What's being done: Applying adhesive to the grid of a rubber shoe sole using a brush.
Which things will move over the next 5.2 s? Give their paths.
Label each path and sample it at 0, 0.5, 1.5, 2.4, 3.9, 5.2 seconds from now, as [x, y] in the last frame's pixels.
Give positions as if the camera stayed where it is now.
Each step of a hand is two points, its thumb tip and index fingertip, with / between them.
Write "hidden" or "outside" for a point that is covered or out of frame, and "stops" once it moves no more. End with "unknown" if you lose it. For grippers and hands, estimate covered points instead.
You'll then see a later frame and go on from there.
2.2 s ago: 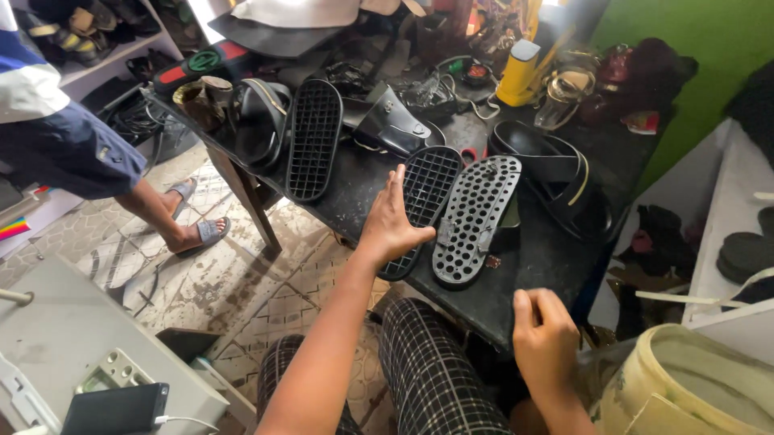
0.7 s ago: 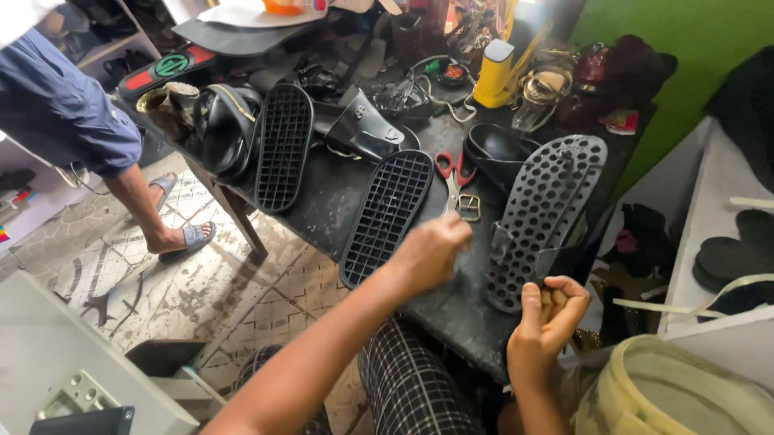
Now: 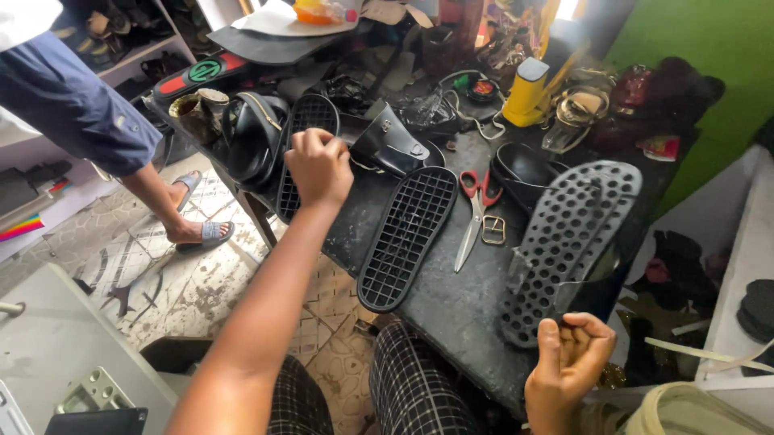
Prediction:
grey perforated sandal sole: [568, 251] [499, 251] [474, 247] stops
black sandal with wide studded strap: [389, 143] [389, 143] [367, 146] [381, 108] hidden [400, 128]
red-handled brush: hidden hidden hidden hidden [377, 94] [553, 315]
left hand: [349, 152]/[348, 148] [338, 170]/[333, 163] [343, 169]/[337, 147] [345, 176]/[331, 145] [356, 163]/[330, 127] [399, 89]/[372, 55]
right hand: [547, 324]/[571, 320] [529, 313]/[545, 305] [372, 152]/[364, 112] [393, 109]/[386, 73] [394, 110]/[386, 122] [510, 323]/[514, 322]

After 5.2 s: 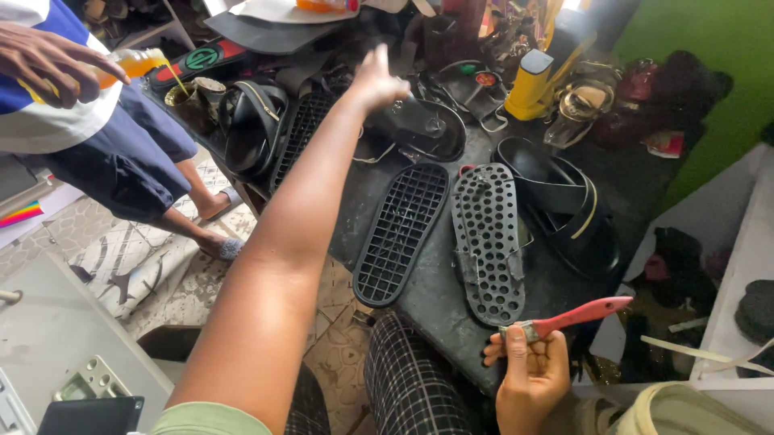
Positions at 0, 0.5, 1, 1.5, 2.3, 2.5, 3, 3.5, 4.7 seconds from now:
black sandal with wide studded strap: [409, 121] [396, 31] [371, 134] [367, 184] [408, 130] [388, 135] stops
red-handled brush: [559, 321] [550, 315] [551, 319] [549, 324] [550, 317] [546, 321] [557, 304] [558, 313] [590, 358]
open glue tin: [187, 108] [187, 108] [187, 108] [187, 108] [187, 108] [187, 108] [187, 108] [175, 101] [352, 346]
left hand: [409, 81]/[383, 44] [381, 42]/[378, 29] [341, 122]/[349, 147] [354, 179]/[359, 181] [398, 146]/[389, 124] [376, 166]/[370, 150] [193, 143]/[172, 147] [200, 107]/[155, 98] [390, 355]/[350, 297]
right hand: [515, 328]/[519, 326] [505, 324]/[508, 326] [507, 329]/[511, 333] [506, 332]/[511, 334] [504, 331]/[508, 332] [509, 332]/[507, 335] [549, 317]/[536, 327] [522, 335]/[541, 327] [564, 358]/[565, 357]

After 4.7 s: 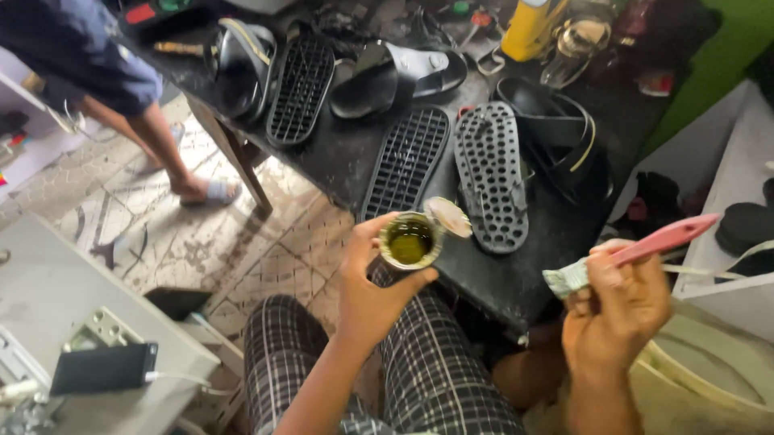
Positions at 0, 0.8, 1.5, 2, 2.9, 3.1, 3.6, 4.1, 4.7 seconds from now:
red-handled brush: [626, 254] [492, 297] [518, 282] [490, 289] [470, 307] [461, 313] [501, 284] [493, 287] [483, 271]
open glue tin: [408, 247] [442, 311] [434, 304] [426, 297] [429, 308] [428, 311] [426, 304] stops
left hand: [432, 267]/[391, 214] [464, 332]/[433, 278] [448, 320]/[423, 276] [436, 312]/[414, 272] [446, 320]/[414, 279] [442, 320]/[416, 280] [442, 317]/[412, 279] [440, 319]/[414, 275] [437, 317]/[424, 277]
right hand: [601, 257]/[601, 256] [467, 301]/[482, 294] [530, 259]/[525, 263] [520, 265]/[505, 286] [450, 311]/[457, 298] [438, 317]/[447, 301] [501, 268]/[504, 264] [507, 264]/[502, 269] [529, 239]/[519, 268]

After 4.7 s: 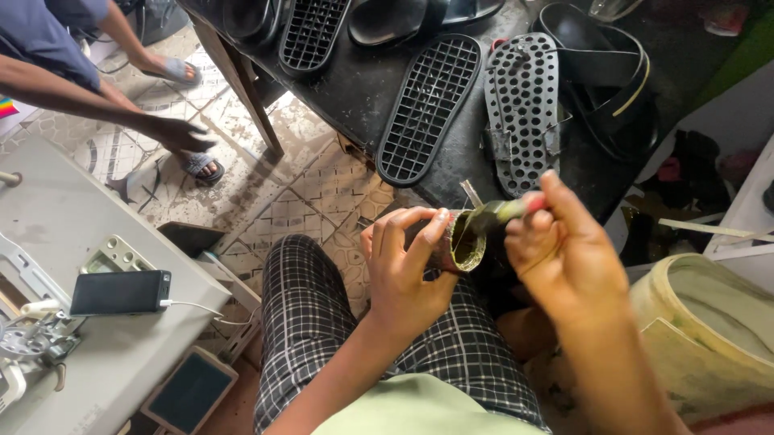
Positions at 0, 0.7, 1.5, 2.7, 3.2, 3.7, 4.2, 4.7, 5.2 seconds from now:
black grid rubber sole with red tread: [428, 109] [428, 109] [428, 109] [428, 109] [428, 109] [428, 109] [428, 109] [407, 130] [389, 124]
red-handled brush: [508, 211] [585, 222] [560, 234] hidden hidden outside outside [758, 244] [721, 237]
open glue tin: [453, 240] [491, 224] [476, 215] [557, 118] [656, 147] [633, 135] [612, 152] stops
left hand: [457, 257]/[448, 213] [496, 250]/[487, 192] [475, 239]/[468, 184] [581, 150]/[548, 83] [663, 175]/[656, 103] [641, 166]/[632, 89] [464, 129]/[435, 82] [423, 144]/[416, 134] [341, 166]/[379, 97]
right hand: [561, 178]/[549, 208] [585, 213]/[590, 206] [589, 214]/[577, 228] outside unknown

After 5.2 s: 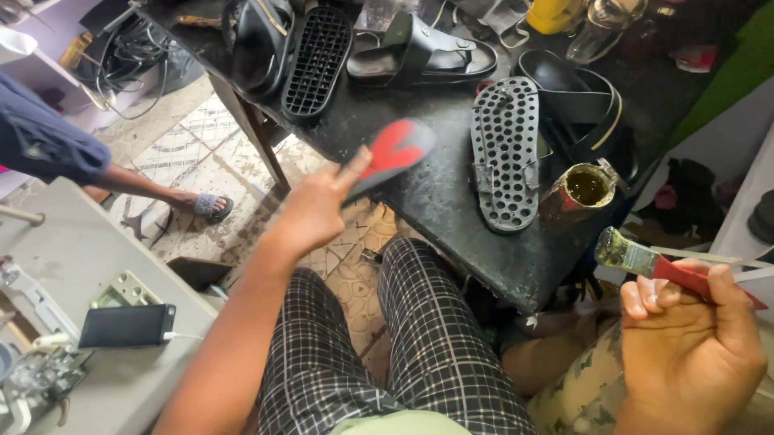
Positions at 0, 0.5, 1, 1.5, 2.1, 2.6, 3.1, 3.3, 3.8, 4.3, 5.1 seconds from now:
black grid rubber sole with red tread: [377, 163] [378, 181] [325, 256] [375, 307] [398, 320] [406, 324] [407, 324] [403, 327] [396, 338] [398, 332] [398, 329]
red-handled brush: [675, 273] [666, 274] [567, 286] [474, 303] [439, 324] [427, 325] [421, 324] [412, 327] [419, 305] [381, 308] [366, 299]
left hand: [328, 205]/[362, 142] [369, 233]/[354, 168] [231, 286]/[348, 243] [297, 289]/[375, 271] [304, 311]/[387, 290] [328, 309]/[395, 306] [333, 309]/[398, 305] [328, 310]/[391, 303] [308, 317]/[393, 300] [320, 310]/[392, 301] [323, 305]/[394, 300]
right hand: [730, 282]/[692, 288] [714, 282]/[676, 288] [609, 288]/[575, 298] [507, 294]/[477, 293] [417, 303]/[416, 305] [397, 301]/[399, 300] [389, 300]/[392, 301] [383, 304]/[387, 309] [395, 296]/[400, 290] [346, 303]/[359, 304] [338, 300]/[355, 301]

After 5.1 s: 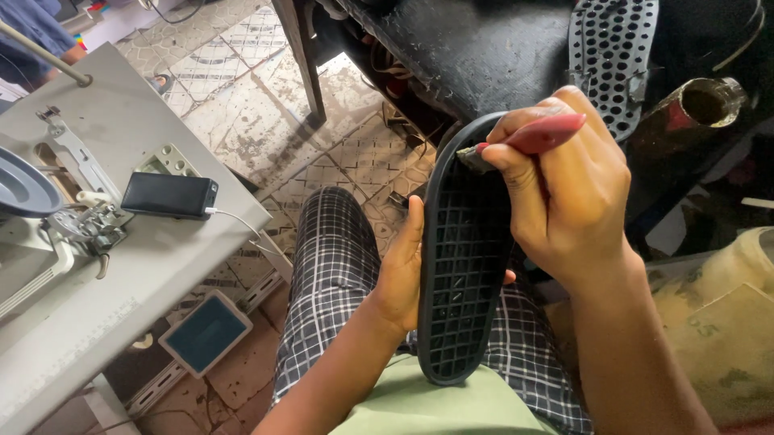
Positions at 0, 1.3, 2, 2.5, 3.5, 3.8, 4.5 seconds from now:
red-handled brush: [518, 141] [553, 183] [524, 203] [523, 201] [554, 196] [531, 206] [497, 209]
right hand: [481, 143]/[502, 145] [532, 152]/[547, 163] [502, 176]/[517, 189] [503, 175]/[513, 185] [538, 182]/[554, 167] [494, 204]/[518, 175] [462, 198]/[486, 174]

